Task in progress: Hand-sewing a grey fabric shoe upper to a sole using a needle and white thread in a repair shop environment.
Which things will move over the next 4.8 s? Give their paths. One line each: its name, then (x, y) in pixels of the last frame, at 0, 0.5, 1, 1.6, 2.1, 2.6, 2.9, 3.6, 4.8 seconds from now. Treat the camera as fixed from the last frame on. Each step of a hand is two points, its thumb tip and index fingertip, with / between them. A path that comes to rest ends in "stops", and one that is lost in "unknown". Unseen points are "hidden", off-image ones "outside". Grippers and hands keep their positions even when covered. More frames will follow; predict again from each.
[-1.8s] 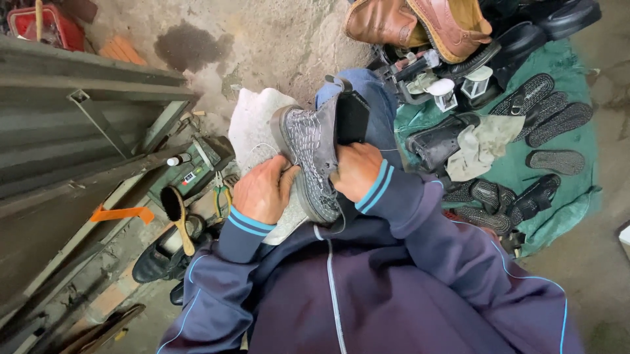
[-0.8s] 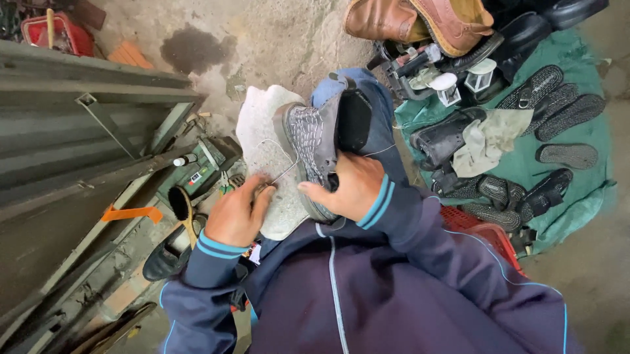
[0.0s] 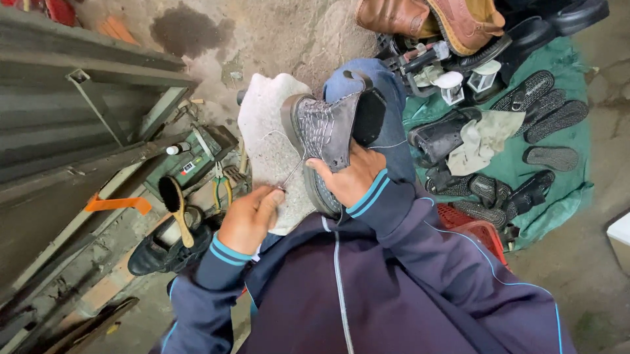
wooden-handled sewing awl: (278, 191) (247, 224) (260, 209) (266, 193) (276, 179) (267, 205) (274, 200) (294, 165) (208, 204)
white thread: (293, 171) (286, 177) (370, 160) (382, 151) (296, 159) (297, 168) (300, 167) (369, 172) (271, 170)
left hand: (281, 193)/(277, 201) (241, 230)/(250, 247) (262, 210)/(273, 213) (284, 188)/(279, 179) (295, 170)/(296, 188) (286, 190)/(287, 208) (288, 183)/(281, 208) (293, 149)/(292, 131) (229, 197)/(235, 201)
right hand: (305, 158)/(331, 141) (317, 159)/(338, 140) (391, 163)/(390, 161) (407, 159)/(413, 137) (316, 157)/(337, 154) (317, 155)/(340, 162) (357, 173)/(369, 167) (395, 180)/(403, 186) (364, 174)/(368, 163)

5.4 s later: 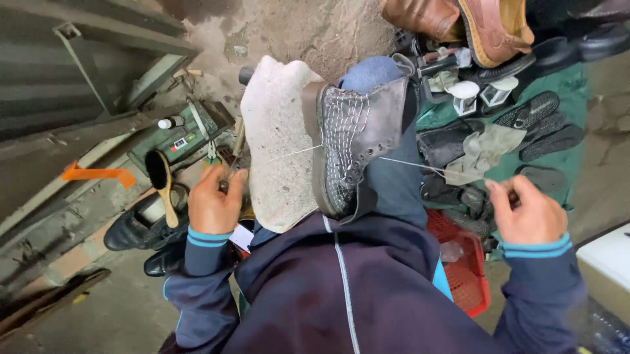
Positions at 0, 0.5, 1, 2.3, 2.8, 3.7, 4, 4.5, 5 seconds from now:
wooden-handled sewing awl: (224, 184) (300, 176) (325, 184) (298, 164) (311, 158) stops
white thread: (408, 164) (400, 185) (397, 186) (316, 139) stops
left hand: (240, 170)/(232, 177) (310, 164)/(311, 153) (316, 165)/(317, 160) (283, 186)/(303, 161) (296, 177)/(310, 155) (295, 173)/(314, 152) (295, 175)/(314, 154) (293, 170)/(314, 149) (289, 175)/(313, 153)
right hand: (489, 182)/(500, 203) (535, 218)/(510, 227) (457, 183)/(455, 196) (324, 165)/(347, 164) (319, 161)/(344, 166) (320, 162)/(347, 173) (321, 167)/(347, 182) (322, 162)/(351, 179) (314, 157)/(342, 150)

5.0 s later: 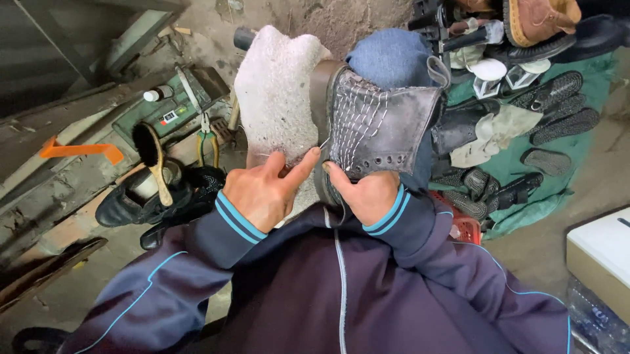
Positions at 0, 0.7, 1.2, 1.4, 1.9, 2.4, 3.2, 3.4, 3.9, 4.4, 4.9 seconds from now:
grey stitched boot: (368, 130) (367, 128) (370, 126) (369, 129) (344, 127) (351, 124) (349, 142) (353, 143) (356, 148) (347, 133) (352, 141)
wooden-handled sewing awl: (315, 154) (317, 154) (312, 156) (310, 157) (306, 160) (310, 163) (307, 169) (314, 167) (304, 169) stops
white thread: (324, 143) (324, 143) (324, 143) (324, 143) (388, 169) (385, 164) (421, 159) (424, 169) (444, 168) (426, 148) (426, 152)
left hand: (291, 177)/(318, 154) (291, 173)/(318, 152) (298, 171)/(324, 148) (294, 169)/(322, 151) (289, 176)/(303, 162) (305, 175)/(316, 158) (301, 176)/(315, 165) (305, 177)/(317, 164) (298, 177)/(311, 165) (297, 176)/(310, 161) (297, 174)/(309, 160)
right hand: (319, 160)/(350, 151) (318, 159)/(342, 133) (321, 162)/(351, 130) (319, 164)/(346, 150) (324, 191)/(337, 185) (334, 186)/(345, 178) (464, 166)/(468, 179) (429, 170)/(424, 170) (370, 184)/(369, 182) (368, 149)/(366, 151) (352, 156)/(342, 143)

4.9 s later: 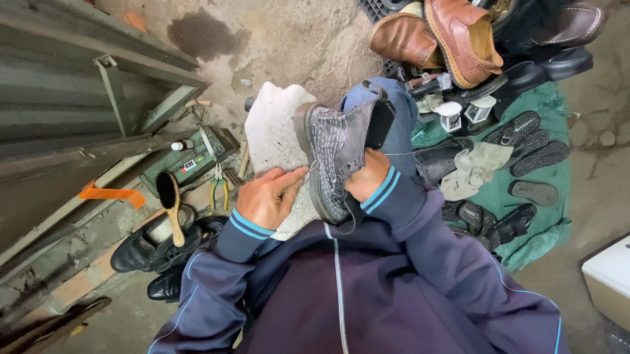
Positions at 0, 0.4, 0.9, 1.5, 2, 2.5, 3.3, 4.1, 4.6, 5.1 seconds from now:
wooden-handled sewing awl: (302, 174) (302, 177) (311, 168) (302, 174) (284, 191) (280, 189) (309, 172) (286, 182) (258, 216) (255, 205)
white thread: (399, 153) (397, 154) (396, 154) (400, 152) (395, 156) (308, 171) (316, 163) (308, 169) (296, 179) (296, 173)
left hand: (297, 180)/(306, 169) (298, 183)/(300, 178) (320, 173)/(302, 177) (320, 170)/(293, 189) (281, 184)/(278, 201) (279, 194)/(272, 192) (316, 175)/(297, 177) (294, 189)/(286, 179) (258, 202)/(264, 217) (259, 201)/(264, 196)
right hand: (342, 164)/(332, 156) (355, 175)/(356, 181) (350, 172)/(363, 186) (348, 165)/(358, 182) (337, 190)/(354, 185) (311, 176)/(341, 167) (310, 187)/(341, 171) (312, 184)/(343, 158) (315, 186)/(344, 163) (348, 187)/(361, 175)

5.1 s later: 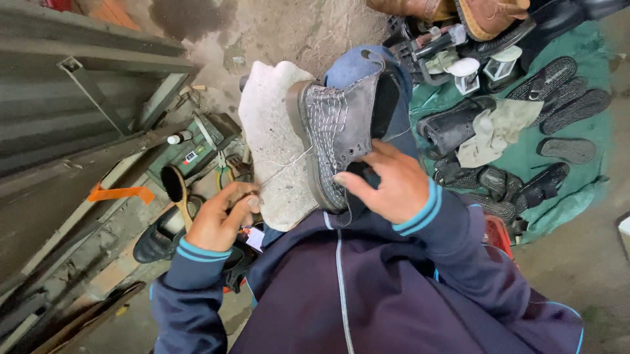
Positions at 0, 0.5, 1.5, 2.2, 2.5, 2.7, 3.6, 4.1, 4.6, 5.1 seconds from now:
wooden-handled sewing awl: (248, 202) (278, 181) (262, 180) (284, 177) (265, 179) (232, 187) (286, 172) (291, 171) (259, 180) (296, 176)
white thread: (287, 164) (373, 160) (293, 161) (303, 148) (298, 160) (290, 169) (396, 167) (401, 168) (301, 161) (309, 164)
left hand: (250, 198)/(257, 191) (278, 188)/(283, 200) (285, 169)/(282, 185) (289, 167)/(285, 153) (283, 171)/(283, 172) (255, 187)/(257, 197) (300, 166)/(303, 165) (297, 160)/(305, 156) (276, 175)/(271, 160) (287, 198)/(297, 180)
right hand: (343, 176)/(357, 161) (391, 161)/(402, 168) (307, 165)/(334, 157) (326, 150)/(346, 165) (331, 166)/(349, 168) (354, 164)/(365, 156) (497, 134)/(477, 154) (460, 139)/(456, 153) (392, 159)/(395, 144) (317, 173)/(350, 172)

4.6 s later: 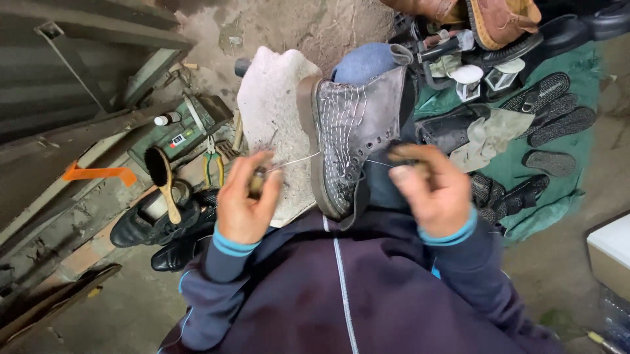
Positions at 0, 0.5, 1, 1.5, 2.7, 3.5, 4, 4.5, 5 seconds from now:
wooden-handled sewing awl: (259, 179) (298, 178) (302, 170) (306, 162) (309, 167) (308, 169) (311, 168) (315, 164) (302, 172)
white thread: (300, 159) (399, 151) stops
left hand: (276, 175)/(273, 159) (287, 200)/(299, 183) (284, 195)/(302, 175) (289, 191)/(304, 169) (294, 189)/(309, 164) (296, 185)/(311, 164) (290, 188)/(310, 163) (297, 186)/(316, 161) (297, 181)/(305, 164)
right hand: (396, 167)/(400, 152) (319, 176)/(352, 176) (306, 169)/(339, 166) (310, 174)/(349, 190) (304, 174)/(339, 180) (301, 171)/(334, 170) (304, 172)/(333, 162) (301, 173)/(331, 150) (329, 182)/(345, 169)

